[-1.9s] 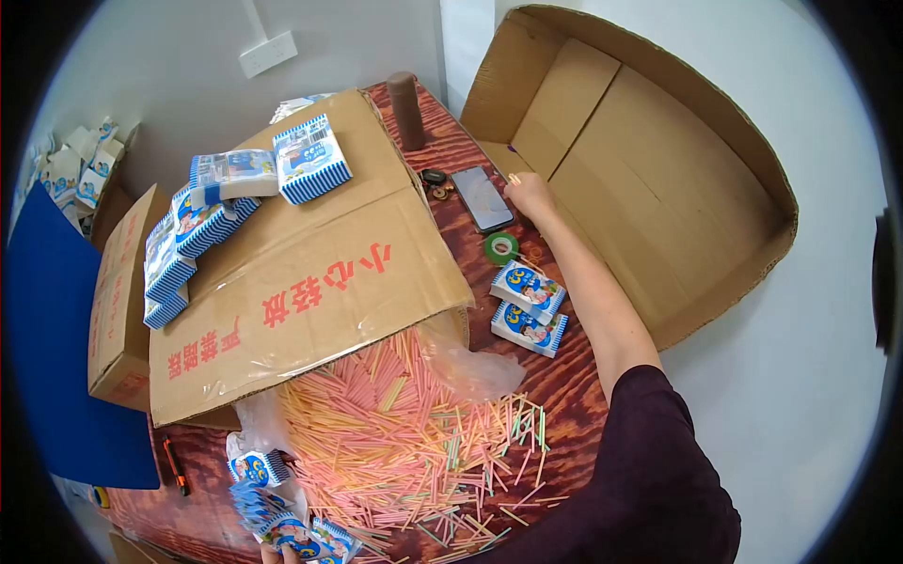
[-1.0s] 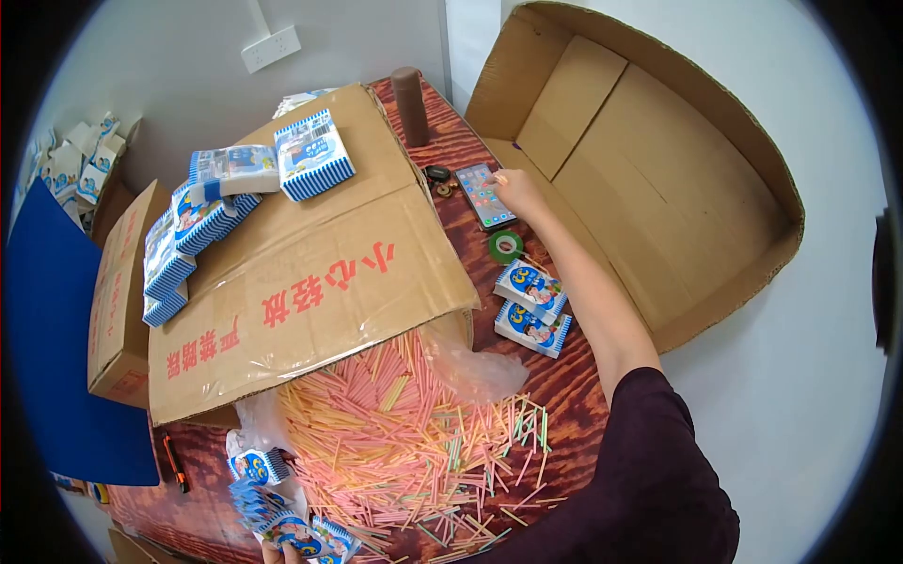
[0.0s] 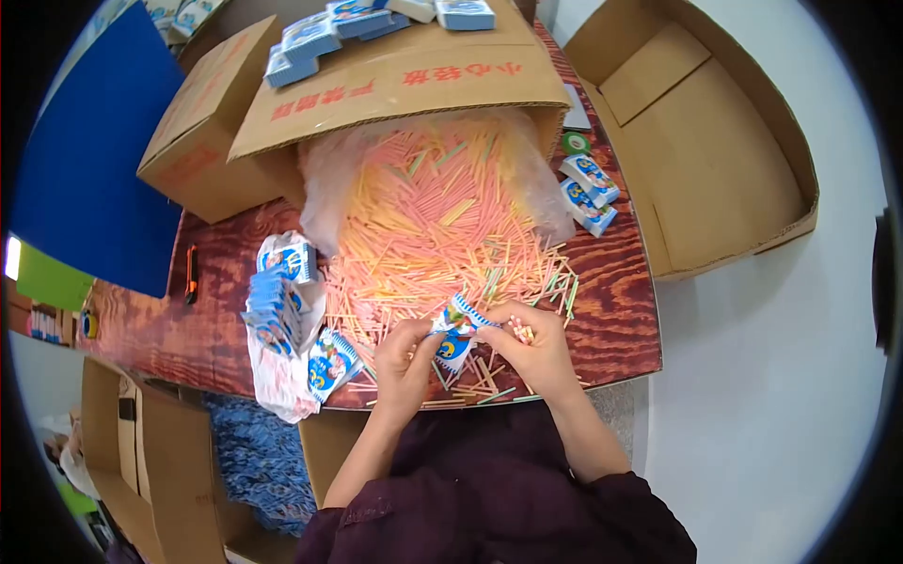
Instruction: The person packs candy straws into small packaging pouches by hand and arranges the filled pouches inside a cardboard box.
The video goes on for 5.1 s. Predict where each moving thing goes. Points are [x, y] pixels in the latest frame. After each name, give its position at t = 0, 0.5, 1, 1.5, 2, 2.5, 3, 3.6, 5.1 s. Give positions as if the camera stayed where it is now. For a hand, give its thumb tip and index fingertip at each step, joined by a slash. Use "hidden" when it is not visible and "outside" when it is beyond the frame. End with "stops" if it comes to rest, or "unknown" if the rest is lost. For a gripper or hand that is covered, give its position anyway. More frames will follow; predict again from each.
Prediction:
blue and white candy pouch: [456, 334] [431, 352] [496, 385] [457, 371] [428, 369] [443, 366] [439, 369] [430, 371] [263, 361]
bunch of pastel candy straws: [519, 330] [480, 337] [495, 330] [509, 324] [502, 360] [475, 331] [451, 346] [433, 367] hidden
left hand: [438, 337]/[437, 331] [418, 355]/[419, 352] [467, 392]/[464, 383] [437, 372]/[435, 365] [404, 371]/[409, 364] [415, 368]/[419, 358] [417, 365]/[423, 357] [407, 370]/[411, 360] [246, 350]/[249, 341]
right hand: [480, 331]/[481, 327] [444, 351]/[439, 343] [446, 351]/[459, 350] [471, 319]/[460, 322] [460, 352]/[453, 342] [509, 272]/[452, 296] [479, 304]/[421, 329] [397, 377]/[385, 327] [407, 392]/[397, 378]

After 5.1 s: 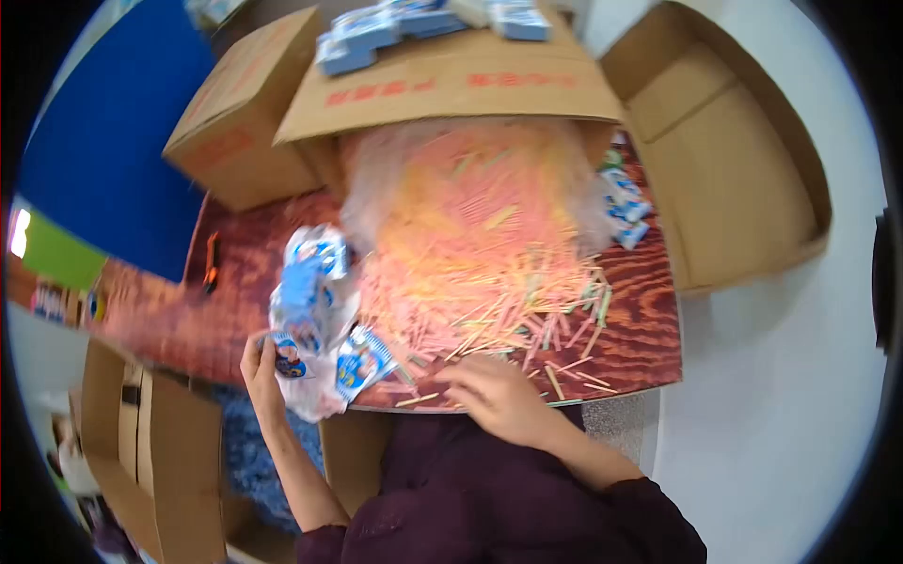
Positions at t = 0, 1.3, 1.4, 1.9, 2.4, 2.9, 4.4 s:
blue and white candy pouch: [288, 355] [295, 328] stops
left hand: [273, 342]/[277, 333] [299, 337]/[261, 315] [280, 343]/[251, 328] [364, 336]/[366, 325] [361, 339]/[364, 333] [358, 326]/[362, 318] [347, 351]/[347, 354]
right hand: [453, 391]/[443, 377] [490, 389]/[484, 376] [491, 383]/[485, 371] [536, 340]/[529, 332] [638, 152]/[627, 145] [628, 146]/[618, 143] [603, 250]/[592, 242]

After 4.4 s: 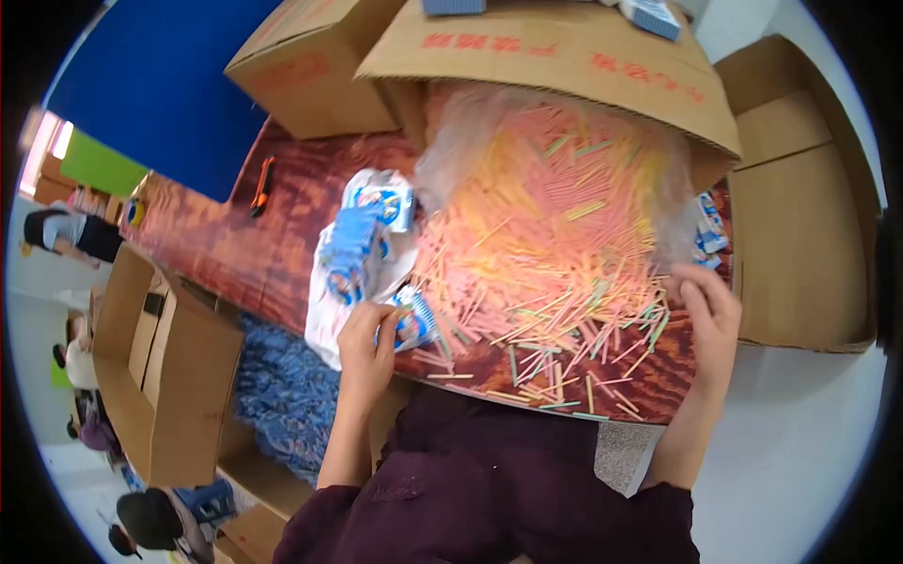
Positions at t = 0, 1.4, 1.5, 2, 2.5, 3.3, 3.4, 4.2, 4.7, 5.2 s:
blue and white candy pouch: [411, 319] [495, 377] [496, 380] [501, 361] [478, 344] [470, 345] [467, 344] [506, 261] [521, 245] [517, 290]
bunch of pastel candy straws: hidden hidden hidden hidden hidden [586, 246] [578, 241] [557, 267] [550, 283] [557, 331]
left hand: [393, 316]/[391, 318] [476, 372]/[473, 375] [473, 367]/[473, 371] [471, 355]/[477, 347] [450, 345]/[454, 341] [445, 347]/[449, 342] [442, 347]/[446, 341] [489, 262]/[495, 257] [517, 254]/[529, 254] [501, 298]/[520, 290]
right hand: [685, 284]/[676, 272] [507, 369]/[511, 366] [517, 364]/[519, 362] [607, 329]/[611, 291] [627, 322]/[628, 286] [575, 255]/[589, 250] [570, 247]/[584, 244] [548, 260]/[540, 268] [541, 278]/[538, 289] [530, 310]/[551, 282]

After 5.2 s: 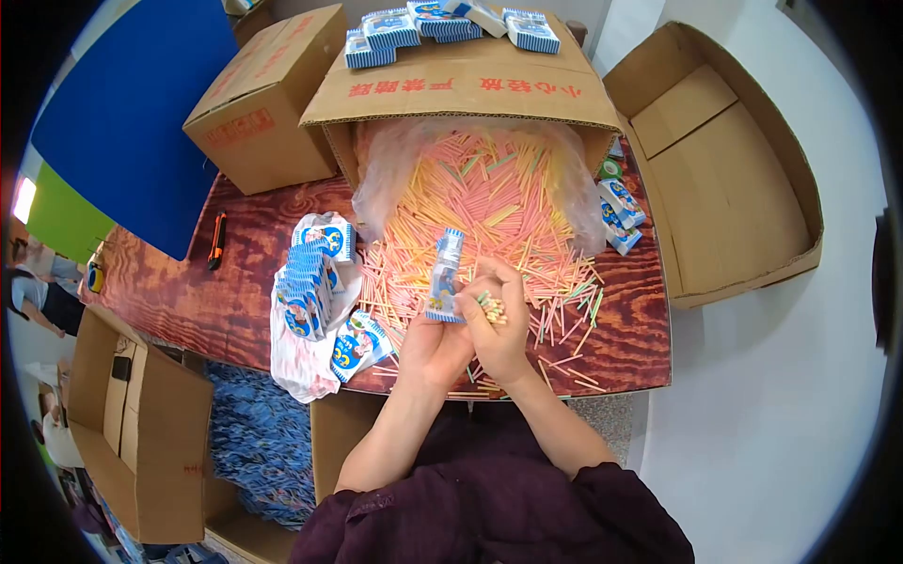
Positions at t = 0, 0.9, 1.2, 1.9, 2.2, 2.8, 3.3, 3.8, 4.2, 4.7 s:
blue and white candy pouch: [446, 275] [518, 387] [495, 385] [432, 369] [415, 356] [407, 347] [477, 330] [547, 385] [452, 354] [452, 357]
bunch of pastel candy straws: [490, 307] [501, 333] [501, 337] [488, 328] [500, 309] [542, 272] [539, 292] [535, 319] [532, 341] [550, 328]
left hand: [437, 291]/[451, 279] [492, 386]/[495, 378] [463, 383]/[463, 375] [402, 370]/[406, 365] [391, 358]/[393, 353] [384, 352]/[387, 344] [456, 327]/[462, 321] [512, 383]/[518, 377] [432, 356]/[433, 351] [423, 364]/[430, 355]
right hand: [463, 294]/[475, 266] [469, 324]/[464, 319] [468, 327]/[465, 324] [461, 335]/[456, 326] [479, 303]/[465, 309] [528, 254]/[517, 262] [512, 284]/[509, 294] [503, 328]/[496, 323] [494, 337]/[490, 327] [518, 309]/[490, 314]

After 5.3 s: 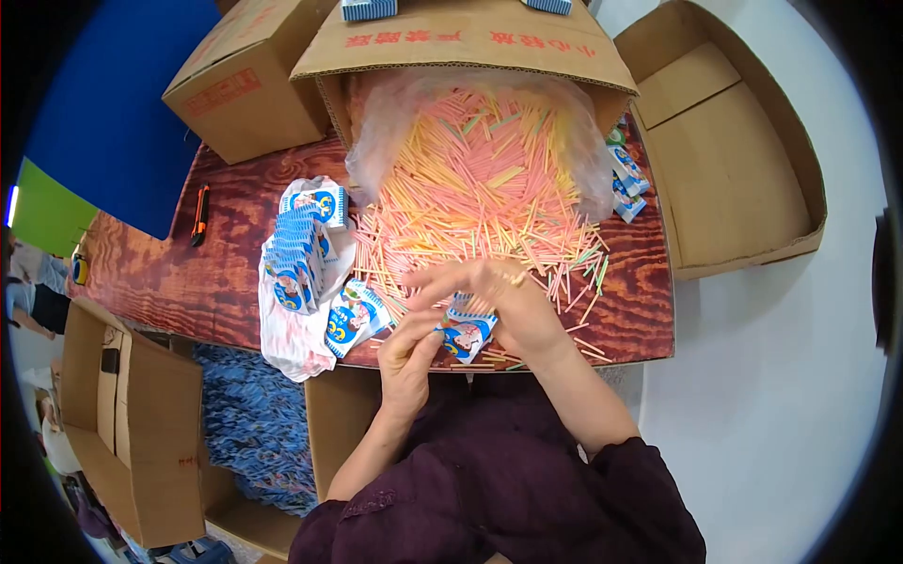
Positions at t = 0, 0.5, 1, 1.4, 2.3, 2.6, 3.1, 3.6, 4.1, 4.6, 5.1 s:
blue and white candy pouch: [467, 327] [452, 336] [459, 374] [326, 345] [284, 295] stops
blue and white candy pouch: [354, 316] [354, 316] [354, 316] [354, 316] [354, 316] [354, 316] [363, 307] [367, 308] [427, 346] [384, 314] [395, 331]
left hand: [442, 337]/[449, 329] [435, 334]/[436, 329] [453, 353]/[458, 333] [311, 324]/[315, 321] [272, 277]/[265, 266] [337, 317]/[325, 311] [354, 310]/[344, 315] [380, 327]/[374, 327] [408, 335]/[404, 342] [369, 315]/[376, 316] [382, 333]/[385, 335]
right hand: [485, 267]/[426, 281] [463, 342]/[448, 317] [464, 347]/[464, 340] [466, 345]/[455, 316] [422, 380]/[418, 359] [427, 373]/[422, 353] [431, 376]/[426, 356] [404, 336]/[397, 315] [430, 321]/[438, 321] [501, 314]/[503, 297] [493, 329]/[503, 287]

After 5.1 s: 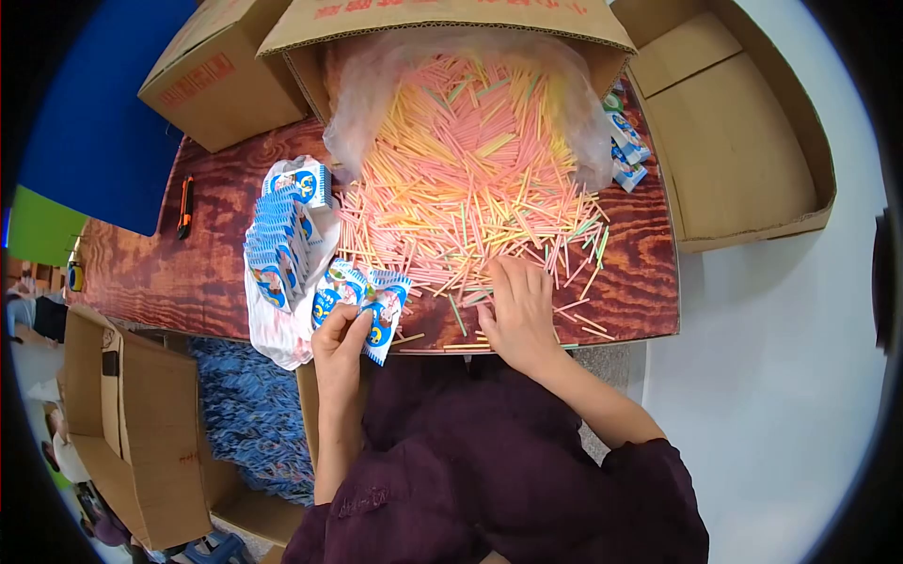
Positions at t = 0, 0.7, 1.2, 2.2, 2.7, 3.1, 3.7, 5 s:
blue and white candy pouch: [382, 313] [385, 319] [401, 311] [432, 239] [430, 251] [524, 321] [434, 341] [523, 380]
bunch of pastel candy straws: hidden [496, 220] [520, 173] [505, 186] [518, 247] [484, 279] [504, 300] hidden
left hand: [368, 316]/[371, 318] [369, 320]/[371, 324] [382, 314]/[383, 314] [422, 238]/[448, 248] [427, 255]/[445, 253] [485, 316]/[486, 305] [400, 331]/[404, 326] [479, 365]/[483, 363]
right hand: [487, 308]/[495, 262] [506, 230]/[504, 220] [510, 173]/[515, 189] [460, 186]/[463, 192] [477, 239]/[476, 242] [454, 287]/[451, 263] [468, 298]/[469, 297] [441, 322]/[437, 306]

